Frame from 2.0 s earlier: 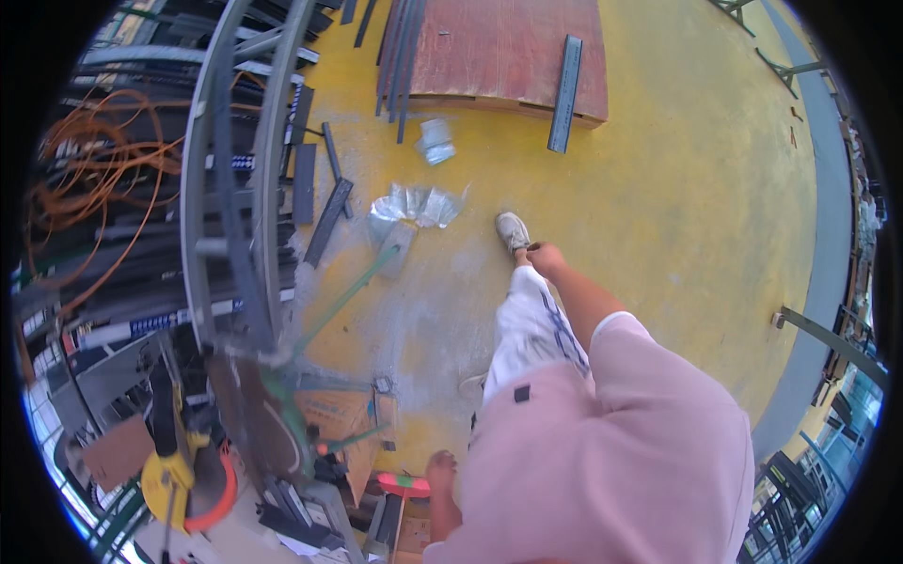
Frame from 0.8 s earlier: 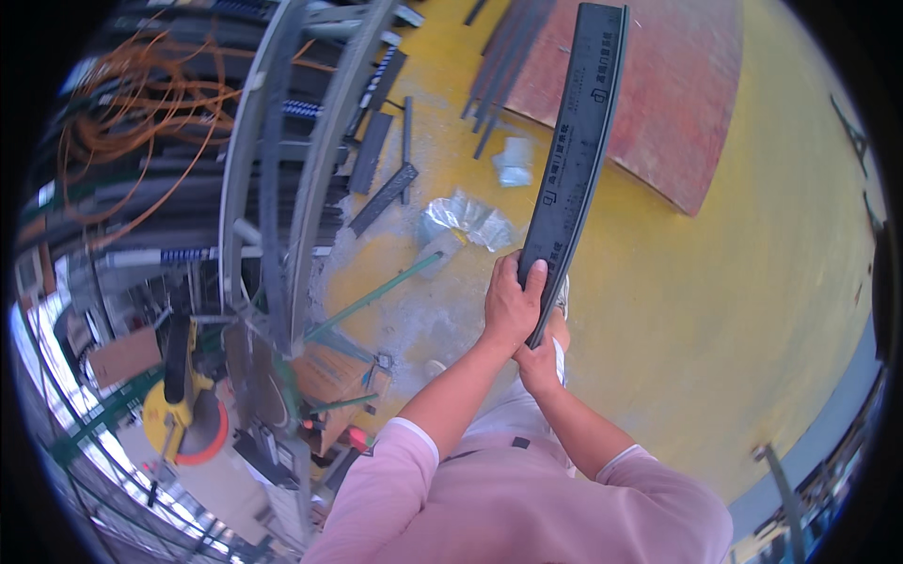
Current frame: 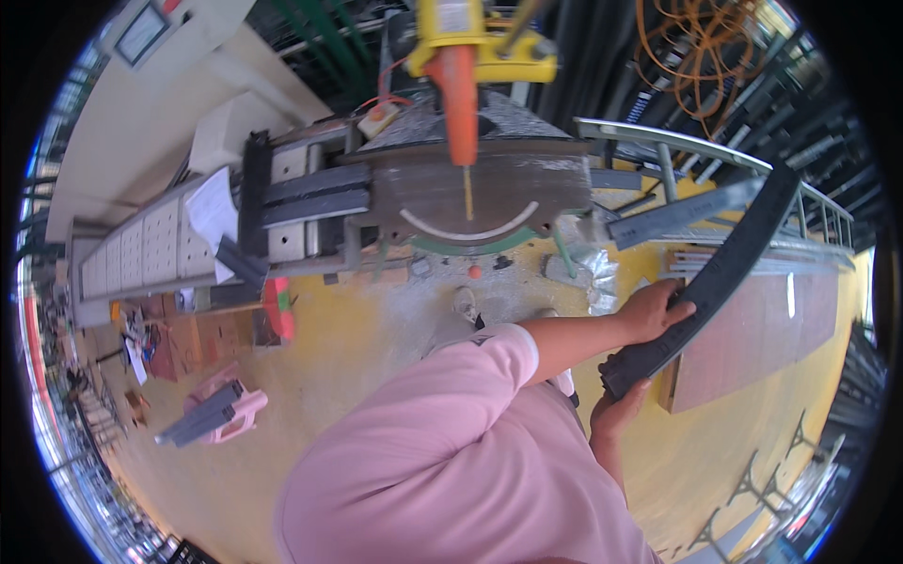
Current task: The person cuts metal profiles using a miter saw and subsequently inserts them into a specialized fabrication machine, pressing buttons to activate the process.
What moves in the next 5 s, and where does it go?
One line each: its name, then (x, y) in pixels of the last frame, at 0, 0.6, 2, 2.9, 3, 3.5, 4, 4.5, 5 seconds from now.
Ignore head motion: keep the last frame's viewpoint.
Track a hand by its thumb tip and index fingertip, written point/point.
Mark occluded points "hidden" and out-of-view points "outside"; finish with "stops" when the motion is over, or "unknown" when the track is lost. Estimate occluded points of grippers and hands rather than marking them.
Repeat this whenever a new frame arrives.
dark gray metal profile: (720, 279) (695, 260) (657, 284) (628, 294) (593, 278) (500, 180) (493, 171) (505, 182) (511, 183)
left hand: (689, 308)/(680, 296) (678, 282)/(663, 292) (637, 240)/(664, 274) (581, 308)/(597, 274) (557, 275)/(567, 249) (429, 210)/(436, 218) (408, 186)/(420, 204) (409, 184)/(423, 201) (421, 183)/(433, 200)
right hand: (650, 384)/(635, 362) (610, 354)/(630, 338) (630, 393)/(632, 365) (696, 282)/(681, 267) (671, 266)/(661, 256) (574, 175)/(559, 174) (619, 199)/(625, 196) (600, 197)/(620, 190) (620, 195)/(615, 194)

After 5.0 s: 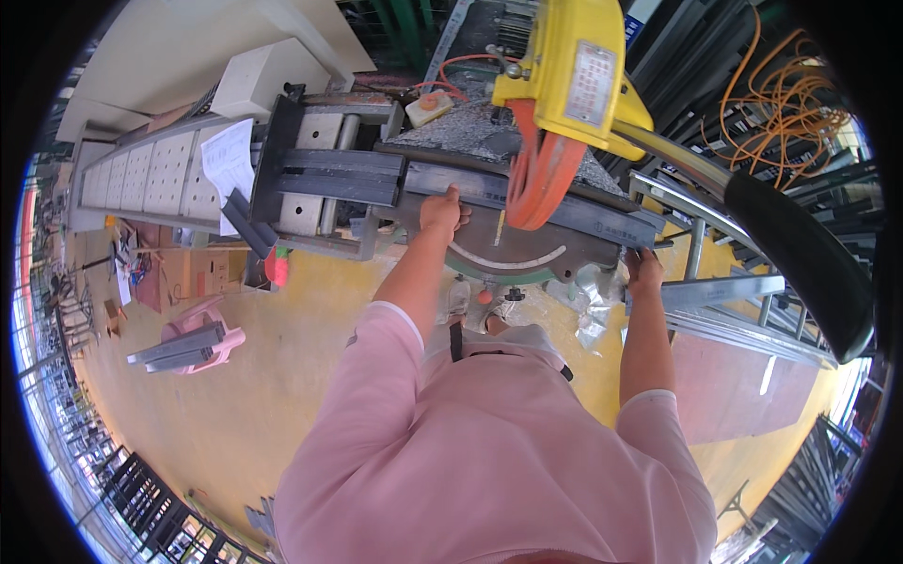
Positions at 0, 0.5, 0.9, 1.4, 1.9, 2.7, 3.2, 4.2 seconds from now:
dark gray metal profile: (543, 203) (537, 203) (540, 203) (537, 204) (531, 201) (535, 201) (534, 204) (488, 191)
yellow miter saw head with handle: (576, 92) (576, 92) (576, 92) (576, 92) (576, 92) (576, 92) (576, 92) (545, 179)
left hand: (454, 184)/(461, 204) (447, 179)/(451, 203) (444, 181)/(451, 199) (444, 183)/(443, 204) (436, 182)/(442, 203) (441, 179)/(446, 202) (439, 181)/(441, 204) (442, 169)/(446, 195)
right hand: (645, 247)/(640, 243) (637, 245)/(636, 240) (636, 245)/(634, 242) (641, 244)/(637, 240) (639, 243)/(637, 238) (644, 241)/(643, 240) (634, 242)/(637, 243) (513, 368)/(510, 382)

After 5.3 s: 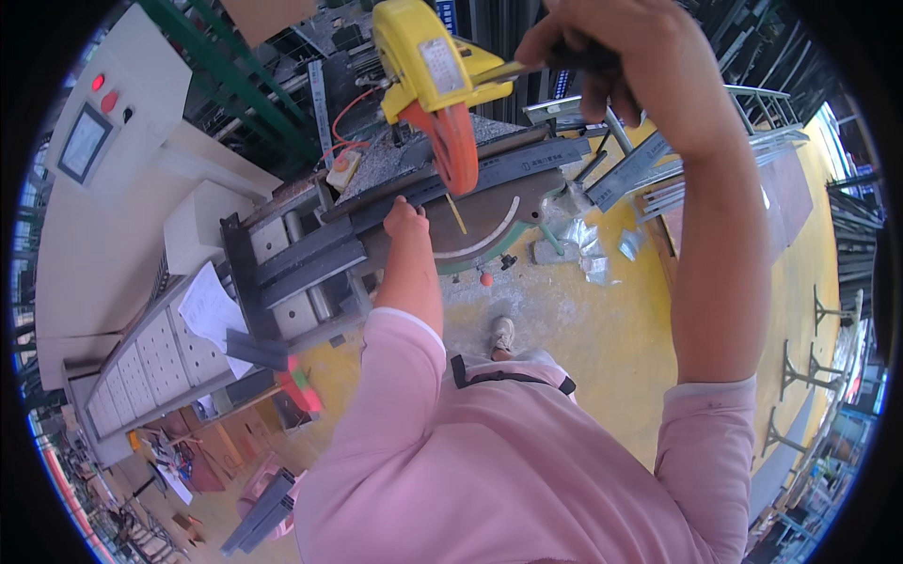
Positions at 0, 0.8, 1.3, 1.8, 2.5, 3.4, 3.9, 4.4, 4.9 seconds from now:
dark gray metal profile: (515, 164) (515, 164) (515, 164) (511, 172) (445, 197) (425, 204) (423, 206) (424, 209) (437, 210)
short gray profile piece: (388, 210) (249, 356) stops
left hand: (394, 192)/(401, 199) (246, 360)/(249, 359) (249, 364)/(250, 379) (399, 309)/(398, 306) (406, 220)/(420, 229) (391, 221)/(404, 235) (381, 224)/(392, 235) (383, 226)/(395, 236) (394, 224)/(399, 236)

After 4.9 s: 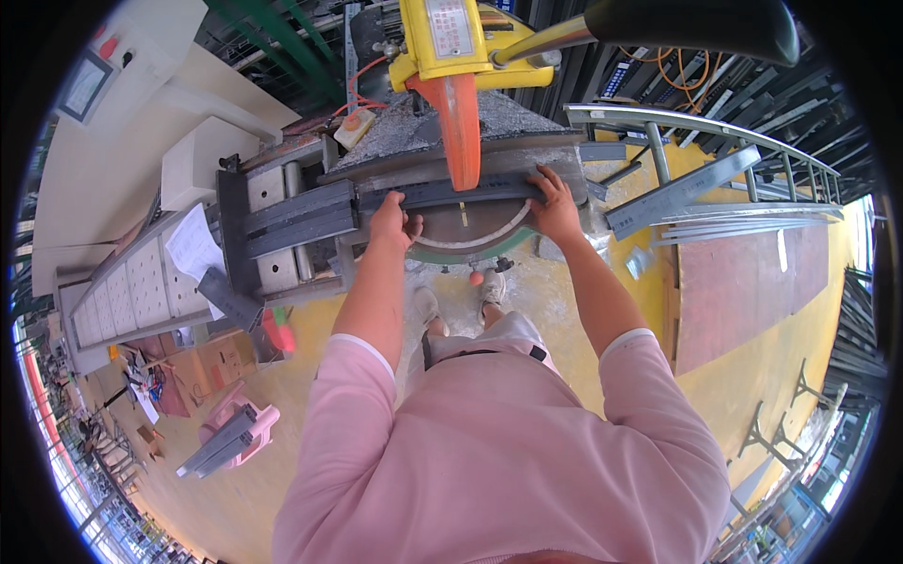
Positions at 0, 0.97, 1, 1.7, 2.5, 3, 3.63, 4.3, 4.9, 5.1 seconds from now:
dark gray metal profile: (446, 192) (435, 177) (435, 177) (432, 173) (411, 175) (408, 172) (397, 185) (390, 191) (443, 194) (471, 196)
yellow miter saw head with handle: (446, 39) (446, 39) (446, 39) (446, 39) (446, 39) (446, 39) (359, 109) (467, 156) (465, 149) (469, 146)
right hand: (531, 203)/(533, 177) (516, 191)/(517, 173) (517, 192)/(516, 174) (509, 197)/(513, 172) (514, 196)/(521, 177) (507, 201)/(510, 190) (733, 217)/(624, 214) (528, 332)/(528, 346) (502, 336)/(508, 339) (505, 347)/(512, 347)

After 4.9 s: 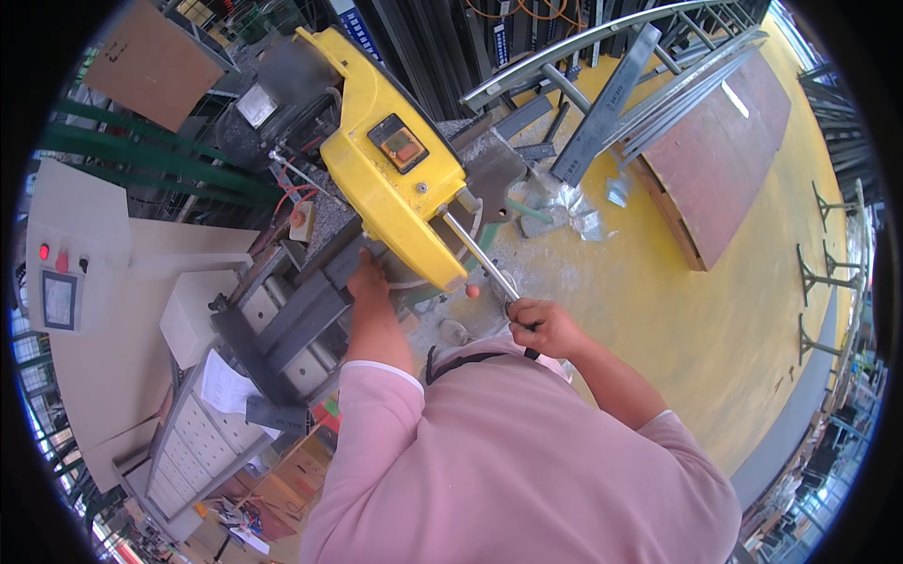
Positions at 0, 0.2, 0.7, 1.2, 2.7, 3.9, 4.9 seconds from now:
dark gray metal profile: (363, 260) (381, 250) (451, 216) (424, 203) (264, 402) hidden hidden
long dark gray metal profile: (608, 104) (608, 104) (608, 104) (608, 104) (608, 104) (583, 107) (480, 159)
yellow miter saw head with handle: (395, 190) (394, 188) (306, 128) (323, 122) stops
short gray profile piece: hidden hidden (371, 242) (412, 274) (260, 413) (279, 423) (279, 423)
left hand: (361, 246)/(373, 260) (360, 244)/(372, 257) (388, 256)/(358, 237) (420, 306)/(401, 272) (283, 409)/(267, 425) (381, 371)/(371, 363) (377, 249)/(390, 255)
right hand: (515, 330)/(521, 330) (518, 340)/(525, 336) (395, 136)/(351, 23) (448, 219)/(419, 191) (366, 389)/(366, 385) (538, 170)/(538, 173) (506, 147)/(503, 154)

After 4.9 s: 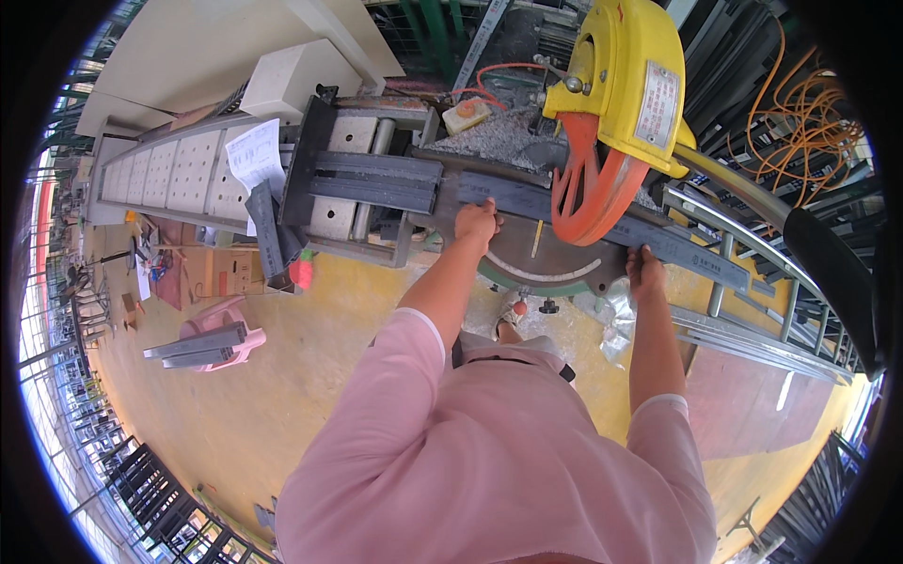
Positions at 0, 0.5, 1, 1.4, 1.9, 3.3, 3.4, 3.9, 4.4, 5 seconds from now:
long dark gray metal profile: (621, 228) (608, 224) (617, 220) (618, 224) (640, 229) (676, 232) stops
yellow miter saw head with handle: (628, 106) (628, 106) (583, 94) (569, 187) (592, 191) (585, 87) stops
short gray profile piece: hidden hidden hidden hidden hidden hidden hidden hidden (264, 243) (285, 236)
short gray profile piece: (265, 230) (265, 230) (265, 230) (265, 230) (265, 230) (265, 230) (265, 230) (265, 230) (271, 239) (289, 232)
short gray profile piece: hidden hidden hidden hidden hidden (272, 320) (266, 308) (250, 285) (274, 239) (292, 233)
left hand: (489, 197)/(491, 211) (481, 195)/(481, 213) (488, 188)/(489, 206) (496, 207)/(484, 203) (476, 180)/(475, 187) (261, 330)/(253, 327) (259, 311)/(249, 305) (231, 284)/(237, 275) (264, 241)/(267, 237) (290, 233)/(295, 227)
right hand: (646, 244)/(638, 245) (631, 242)/(622, 243) (847, 345)/(830, 220) (605, 395)/(578, 412) (531, 382)/(534, 387) (603, 67)/(604, 59) (609, 65)/(606, 59) (473, 330)/(471, 331) (302, 267)/(326, 218) (285, 270)/(304, 226)

